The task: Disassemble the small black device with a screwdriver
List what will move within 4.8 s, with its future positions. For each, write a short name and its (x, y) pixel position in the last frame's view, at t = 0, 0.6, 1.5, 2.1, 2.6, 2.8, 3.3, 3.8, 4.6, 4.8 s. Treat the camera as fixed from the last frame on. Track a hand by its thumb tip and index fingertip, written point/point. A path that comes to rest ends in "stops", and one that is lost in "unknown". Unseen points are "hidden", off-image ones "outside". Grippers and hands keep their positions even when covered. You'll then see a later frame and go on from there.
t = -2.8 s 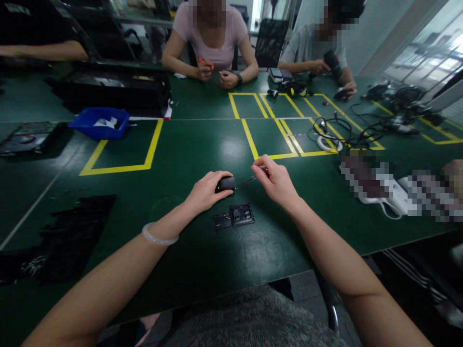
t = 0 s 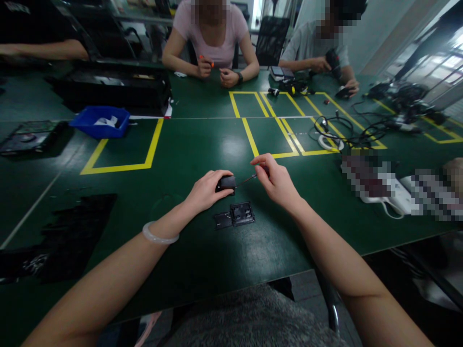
small black device: (226, 182) (227, 182) (230, 196) (224, 185) (224, 183) (225, 183) (225, 184) (223, 180) (224, 183) (225, 184)
left hand: (232, 190)/(233, 177) (232, 190)/(233, 177) (237, 204)/(239, 189) (231, 191)/(233, 178) (230, 191)/(233, 177) (230, 191)/(234, 178) (232, 190)/(233, 178) (230, 185)/(230, 173) (232, 190)/(233, 178) (232, 190)/(233, 178)
right hand: (256, 168)/(252, 166) (254, 169)/(255, 172) (258, 168)/(262, 175) (254, 173)/(251, 173) (256, 171)/(252, 171) (255, 171)/(252, 173) (253, 171)/(254, 176) (255, 171)/(255, 175) (255, 171)/(252, 169) (254, 171)/(252, 174)

